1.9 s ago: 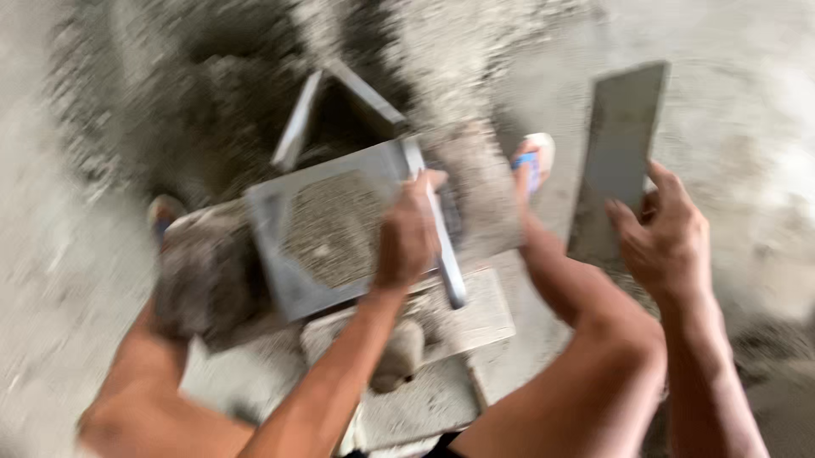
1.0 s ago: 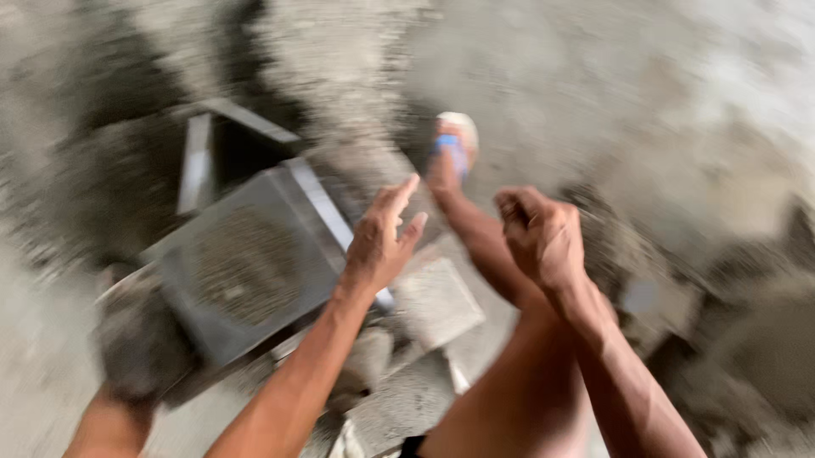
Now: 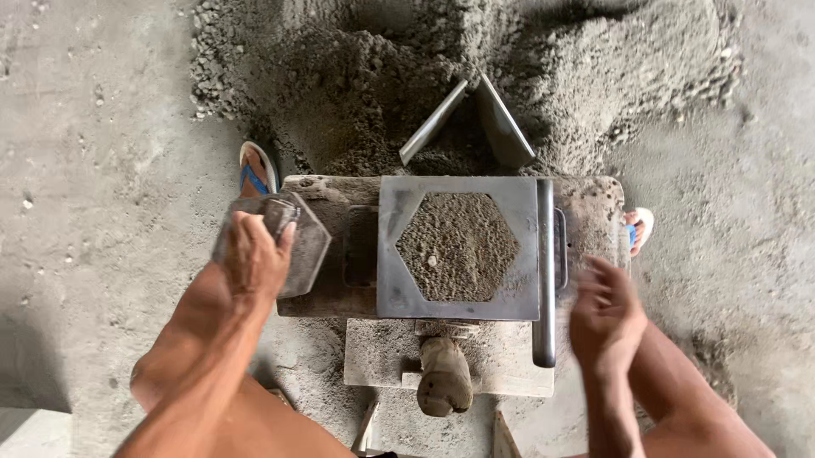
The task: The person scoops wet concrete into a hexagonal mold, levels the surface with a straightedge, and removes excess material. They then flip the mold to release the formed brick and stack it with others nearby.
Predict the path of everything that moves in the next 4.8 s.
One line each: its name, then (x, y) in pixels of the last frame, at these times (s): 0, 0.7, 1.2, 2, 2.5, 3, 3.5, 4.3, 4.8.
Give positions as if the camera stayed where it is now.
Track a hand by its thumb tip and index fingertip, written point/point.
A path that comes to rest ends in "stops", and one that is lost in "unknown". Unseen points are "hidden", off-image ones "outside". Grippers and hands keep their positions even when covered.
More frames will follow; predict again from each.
hexagonal press lid with handle: (274, 246) (478, 246) (477, 247) (475, 245) (464, 253) stops
steel pipe: (544, 272) (546, 269) (550, 272) (582, 297) (485, 292) (491, 269) (486, 289) (501, 303) (485, 302)
left hand: (294, 227)/(260, 222) (505, 265)/(485, 238) (505, 265)/(485, 239) (513, 259)/(496, 210) (462, 310)/(436, 223) (461, 311)/(432, 221) (465, 314)/(430, 222) (470, 306)/(436, 218) (469, 306)/(435, 218)
right hand: (590, 277)/(590, 257) (575, 287)/(579, 284) (580, 280)/(581, 269) (580, 283)/(574, 303) (478, 251)/(469, 279) (494, 220)/(487, 250) (475, 277)/(477, 295) (492, 277)/(489, 309) (500, 280)/(487, 299)

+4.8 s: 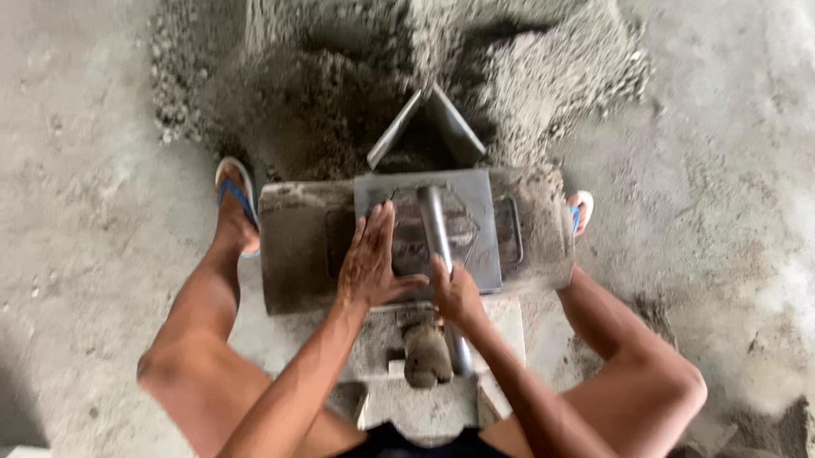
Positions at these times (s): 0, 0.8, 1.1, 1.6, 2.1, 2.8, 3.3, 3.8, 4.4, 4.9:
square steel mold with hexagonal cavity: (428, 237) (428, 237) (428, 237) (428, 237) (428, 237) (416, 246) (422, 257) (422, 229) (428, 289) (438, 330)
hexagonal press lid with handle: (420, 237) (424, 234) (423, 240) (420, 236) (423, 232) (423, 232) (423, 253) (424, 222) (432, 289) (440, 331)
steel pipe: (444, 280) (460, 279) (461, 287) (458, 286) (487, 286) (566, 228) (569, 236) stops
left hand: (431, 286)/(394, 213) (434, 283)/(395, 211) (432, 284)/(394, 211) (429, 287)/(392, 214) (416, 265)/(382, 207) (326, 211)/(326, 211) (331, 226)/(331, 243) (333, 193)/(334, 216) (337, 247)/(339, 267) (340, 295)/(342, 317)
right hand: (454, 259)/(446, 277) (448, 258)/(448, 288) (446, 258)/(450, 293) (453, 271)/(447, 300) (487, 260)/(484, 291) (551, 232)/(577, 224) (498, 210)/(498, 208) (500, 185)/(498, 184) (518, 293)/(499, 308) (526, 336)/(500, 347)

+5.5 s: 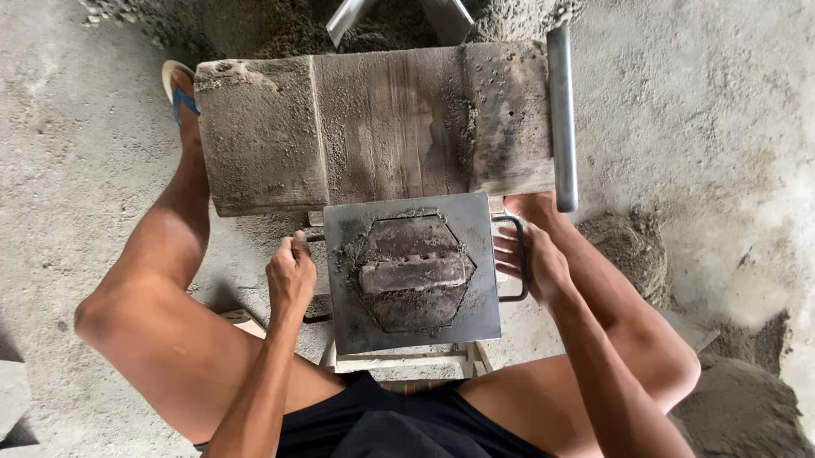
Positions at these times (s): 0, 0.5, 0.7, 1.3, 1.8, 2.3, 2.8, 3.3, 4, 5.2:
square steel mold with hexagonal cavity: (413, 272) (411, 270) (412, 275) (413, 281) (412, 278) (403, 247) stops
hexagonal press lid with handle: (413, 272) (413, 272) (414, 276) (414, 282) (415, 285) (411, 306) (415, 282) (413, 280) (232, 115) (196, 172)
hexagonal concrete brick: hidden hidden hidden hidden hidden (409, 252) (409, 252) (409, 252) (409, 252) (426, 165)
left hand: (297, 233)/(307, 258) (297, 234)/(308, 258) (297, 232)/(309, 256) (299, 240)/(313, 264) (303, 237)/(316, 256) (332, 244)/(327, 250) (440, 312)/(422, 268) (433, 300)/(415, 263) (263, 121)/(231, 113) (195, 209)/(283, 199)
right hand: (530, 228)/(501, 231) (516, 220)/(491, 233) (502, 236)/(482, 254) (512, 239)/(480, 249) (520, 225)/(505, 238) (486, 228)/(482, 225) (480, 303)/(465, 273) (480, 296)/(461, 267) (276, 102)/(258, 77) (442, 127)/(442, 137)

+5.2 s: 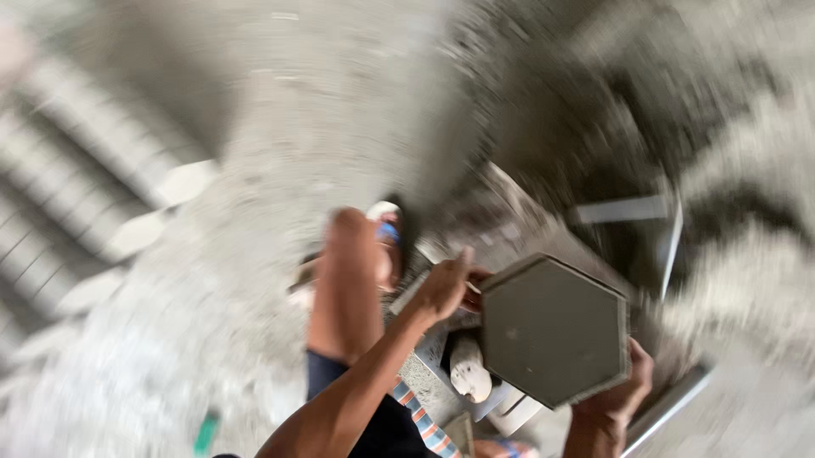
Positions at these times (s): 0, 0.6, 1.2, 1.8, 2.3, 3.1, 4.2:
hexagonal concrete brick: (554, 329) (178, 78) outside outside (165, 10) (181, 25) (157, 7)
flat hexagonal base plate: hidden hidden hidden hidden (166, 17) (195, 39) (127, 7)
left hand: (461, 244)/(491, 279) outside outside outside (143, 40)/(167, 53) (180, 71)/(170, 68) (77, 35)/(113, 35)
right hand: (602, 347)/(594, 349) outside outside outside outside outside outside

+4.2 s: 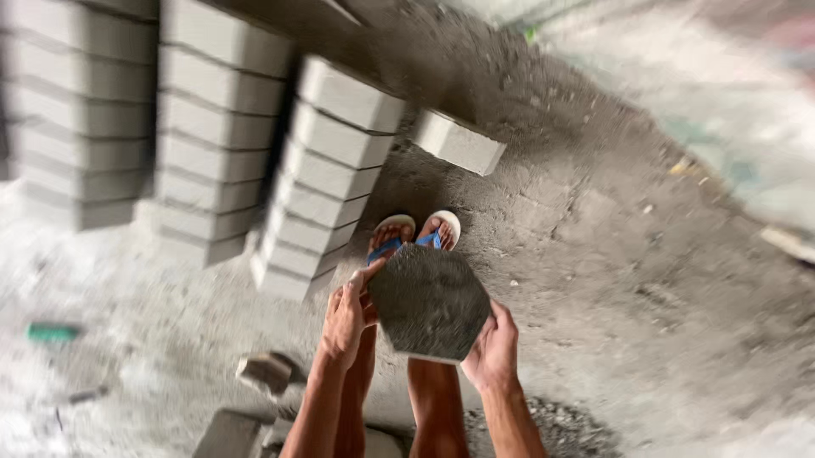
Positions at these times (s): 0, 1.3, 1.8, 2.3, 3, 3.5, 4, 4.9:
flat hexagonal base plate: (428, 303) outside outside outside outside outside outside outside
left hand: (356, 270)/(386, 258) outside outside outside outside outside outside (312, 447)/(309, 436)
right hand: (489, 298)/(472, 287) outside outside outside outside outside outside outside

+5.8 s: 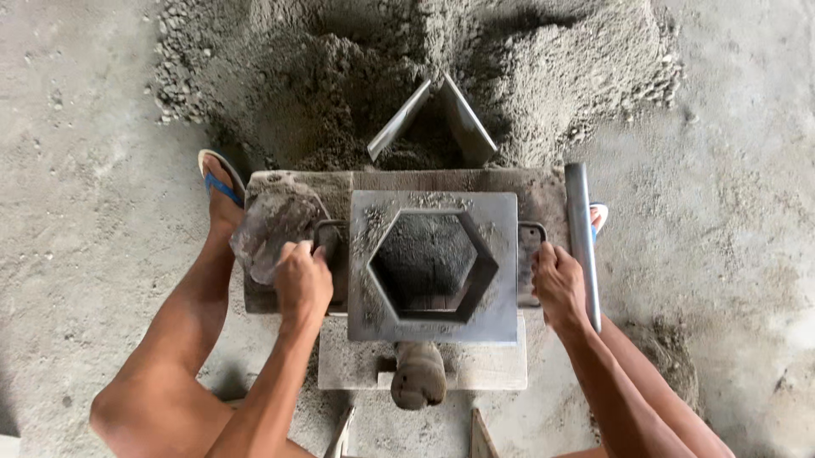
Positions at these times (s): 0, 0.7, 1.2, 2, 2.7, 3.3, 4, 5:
square steel mold with hexagonal cavity: (433, 266) (428, 231) (428, 250) stops
metal scooping plate: (399, 118) (399, 118) (410, 118) outside (364, 113) (382, 117) (400, 119) (398, 158)
metal scooping plate: (469, 120) (469, 120) (465, 110) outside (483, 94) (482, 123) (500, 98) (467, 249)
left hand: (320, 255)/(313, 252) (375, 246)/(346, 212) (412, 131)/(396, 107) outside (367, 103)/(362, 115) (384, 116)/(377, 115) (382, 155)/(380, 136) (375, 184)/(379, 174)
right hand: (548, 247)/(532, 266) (522, 208)/(519, 210) (467, 120)/(477, 102) outside (487, 91)/(489, 102) (477, 112)/(468, 128) (511, 121)/(498, 150) (504, 257)/(490, 256)

